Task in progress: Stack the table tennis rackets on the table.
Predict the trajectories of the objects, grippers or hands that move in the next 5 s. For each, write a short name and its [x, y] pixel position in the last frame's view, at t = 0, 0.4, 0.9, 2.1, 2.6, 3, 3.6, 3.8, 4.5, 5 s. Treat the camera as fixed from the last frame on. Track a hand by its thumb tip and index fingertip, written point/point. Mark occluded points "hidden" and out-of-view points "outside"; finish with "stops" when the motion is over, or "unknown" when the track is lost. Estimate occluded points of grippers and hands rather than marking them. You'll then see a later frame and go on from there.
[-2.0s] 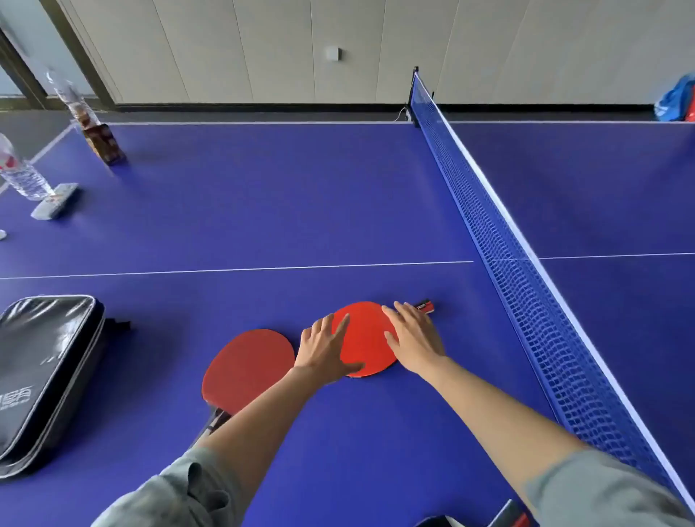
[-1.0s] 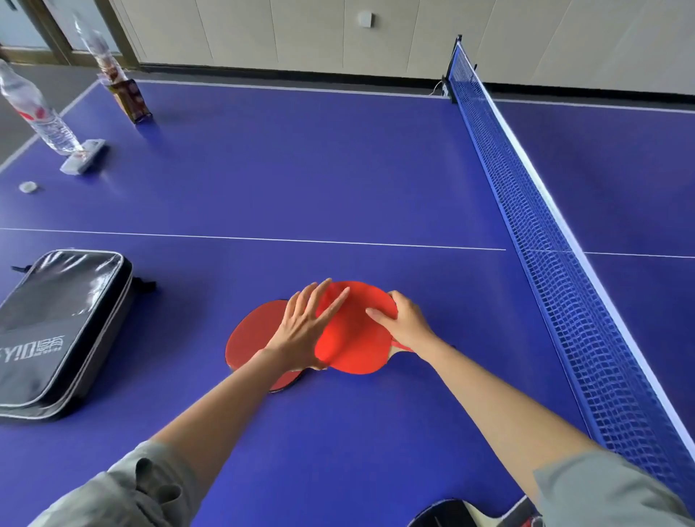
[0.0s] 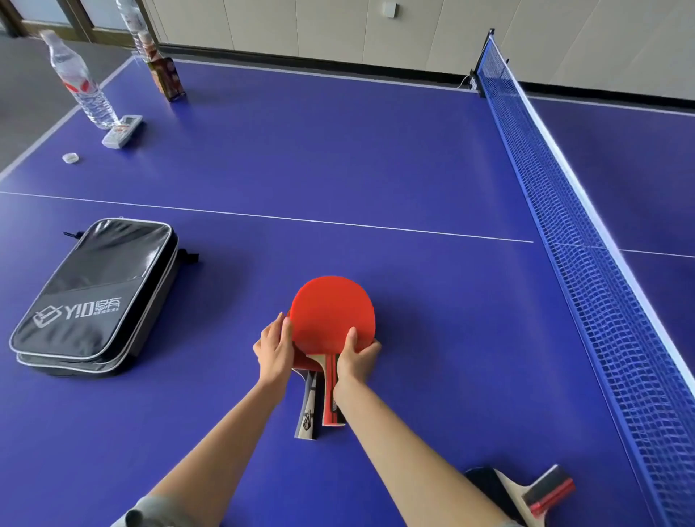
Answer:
bright red racket with red and black handle: [332, 326] [325, 333] [323, 338] stops
dark red racket with gray handle: [307, 363] [306, 379] hidden hidden hidden hidden hidden hidden hidden hidden
black striped racket with red and black handle: [508, 494] [508, 494] [508, 494] outside outside outside outside [468, 511] [480, 505] outside
left hand: [285, 319]/[290, 317] [296, 335]/[285, 323] [291, 336]/[282, 323] outside/[444, 475] outside/[454, 492] outside outside outside outside/[346, 509] outside/[318, 512]
right hand: [355, 328]/[361, 339] [334, 345]/[353, 346] [340, 346]/[367, 350] outside/[474, 465] outside/[476, 489] [433, 519]/[439, 485] [444, 499]/[454, 473] [475, 485]/[481, 463] [490, 480]/[497, 459] [391, 490]/[408, 459]

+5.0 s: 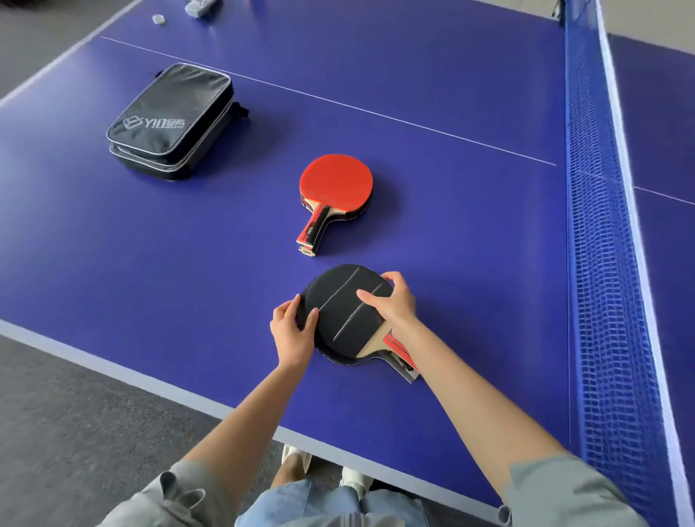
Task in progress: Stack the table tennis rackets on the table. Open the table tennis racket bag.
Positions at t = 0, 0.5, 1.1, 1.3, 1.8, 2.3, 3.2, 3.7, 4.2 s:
black striped racket with red and black handle: [351, 315] [343, 316] [352, 315] [373, 293] [430, 216] stops
matte black racket with gray handle: [343, 361] hidden hidden hidden hidden hidden hidden [401, 229] [401, 229]
left hand: [315, 310]/[301, 296] [301, 316]/[299, 304] [324, 313]/[302, 317] [347, 285]/[325, 282] [414, 196]/[412, 191] [410, 200]/[397, 186] [319, 188]/[311, 166] [151, 144]/[158, 128] [118, 107]/[124, 92]
right hand: [358, 290]/[378, 280] [348, 296]/[371, 290] [367, 289]/[386, 278] [389, 271]/[402, 269] [449, 215]/[463, 225] [446, 213]/[463, 213] [350, 204]/[357, 181] [190, 148]/[206, 127] [159, 125]/[180, 105]

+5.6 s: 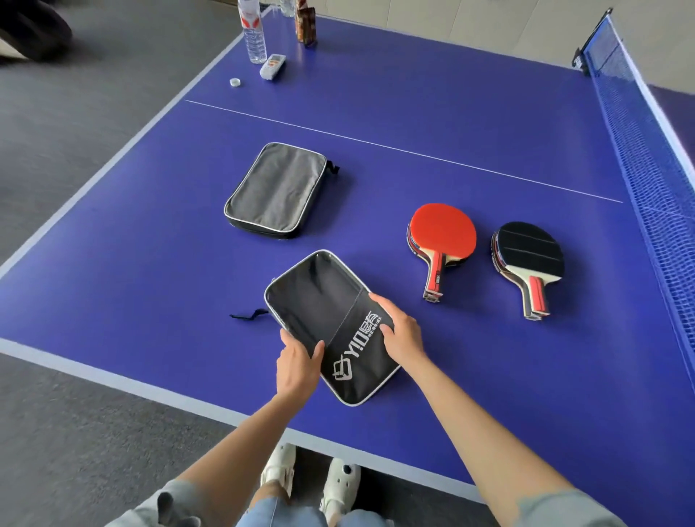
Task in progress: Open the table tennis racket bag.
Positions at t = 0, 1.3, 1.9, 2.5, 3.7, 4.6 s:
black racket bag with clear window and logo: [337, 325] [342, 342] [346, 342] [333, 358] [286, 341] [292, 328]
left hand: [321, 341]/[295, 337] [279, 300]/[272, 298] [283, 299]/[275, 298] [272, 293]/[270, 284] [324, 268]/[322, 263] [336, 308]/[329, 279]
right hand: [386, 327]/[372, 294] [266, 287]/[275, 289] [269, 284]/[269, 285] [322, 260]/[321, 258] [357, 303]/[357, 293] [339, 350]/[338, 348]

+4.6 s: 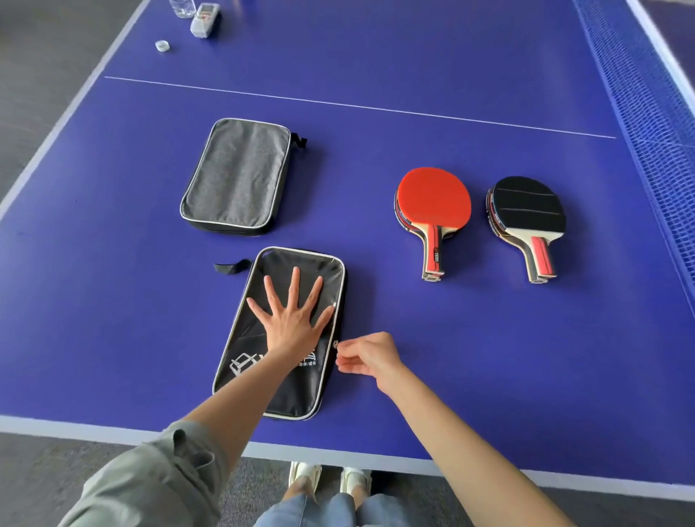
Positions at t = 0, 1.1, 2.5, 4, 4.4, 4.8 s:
black racket bag with clear window and logo: [285, 331] [304, 330] [298, 327] [329, 296] [337, 309] [334, 310]
left hand: [330, 307]/[316, 275] [355, 320]/[355, 286] [359, 283]/[350, 281] [369, 310]/[383, 307] [277, 397]/[320, 400] [373, 348]/[369, 311]
right hand: [341, 354]/[339, 351] [388, 324]/[383, 319] [399, 351]/[396, 354] [405, 313]/[407, 292] [420, 324]/[428, 317] [400, 327]/[398, 303]

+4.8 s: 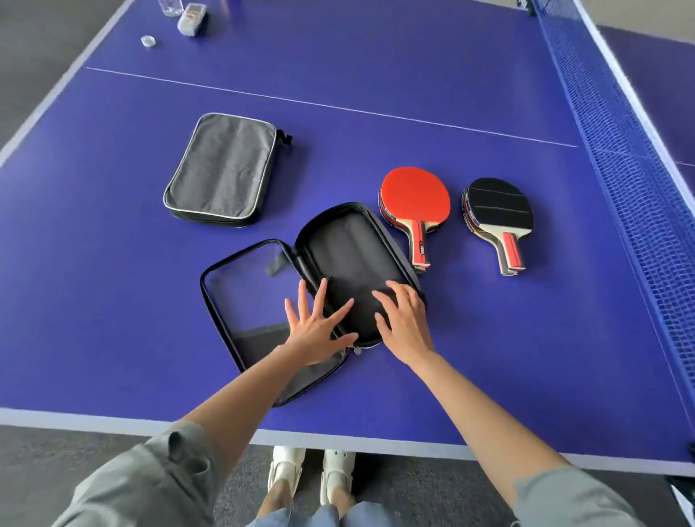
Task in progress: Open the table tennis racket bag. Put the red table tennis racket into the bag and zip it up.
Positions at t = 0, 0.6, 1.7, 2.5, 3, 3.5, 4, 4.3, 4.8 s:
bright red racket with red and black handle: [416, 202] [416, 202] [416, 201] [358, 277] [356, 291] [359, 285] [349, 284] [349, 285] [354, 279]
dark red racket with gray handle: hidden hidden [392, 219] [323, 298] [322, 313] [321, 303] hidden hidden hidden
black racket bag with clear window and logo: [317, 298] [306, 299] [297, 310] [297, 310] [297, 310] [297, 310] [297, 310] [297, 310] [303, 312]
left hand: [354, 334]/[352, 299] [335, 295]/[329, 261] [329, 316]/[328, 278] [306, 291]/[307, 266] [308, 292]/[307, 268] [251, 298]/[244, 271] [307, 315]/[302, 285] [253, 305]/[243, 276] [209, 308]/[205, 279]
right hand: [380, 314]/[379, 292] [346, 312]/[353, 280] [410, 240]/[430, 235] [343, 324]/[365, 322] [341, 334]/[366, 332] [349, 315]/[389, 320] [332, 334]/[370, 319] [323, 296]/[339, 263] [328, 297]/[336, 266]

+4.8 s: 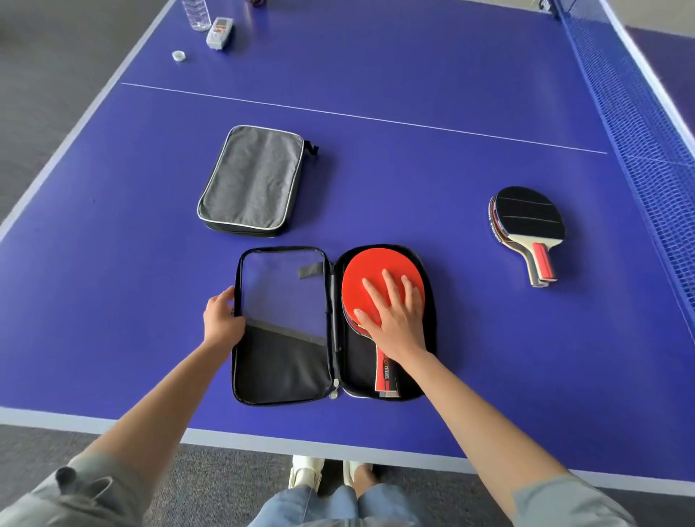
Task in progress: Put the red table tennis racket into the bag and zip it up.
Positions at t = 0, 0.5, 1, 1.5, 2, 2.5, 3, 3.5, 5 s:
bright red racket with red and black handle: [382, 296] [382, 296] [382, 296] [384, 285] [410, 280] stops
black racket bag with clear window and logo: [333, 324] [376, 316] [388, 318] [390, 319] [391, 309] stops
left hand: [242, 318]/[238, 289] [355, 253]/[367, 242] [402, 304]/[401, 276] [383, 307]/[353, 273] [386, 288]/[383, 253] [309, 330]/[326, 311] [314, 347]/[314, 350] [333, 367]/[334, 372] [322, 359]/[327, 338]
right hand: [359, 309]/[366, 278] [408, 260]/[370, 266] [420, 285]/[430, 300] [422, 288]/[416, 267] [432, 316]/[445, 292] [355, 307]/[351, 277] [363, 310]/[353, 283] [370, 307]/[354, 284] [342, 369]/[338, 371]

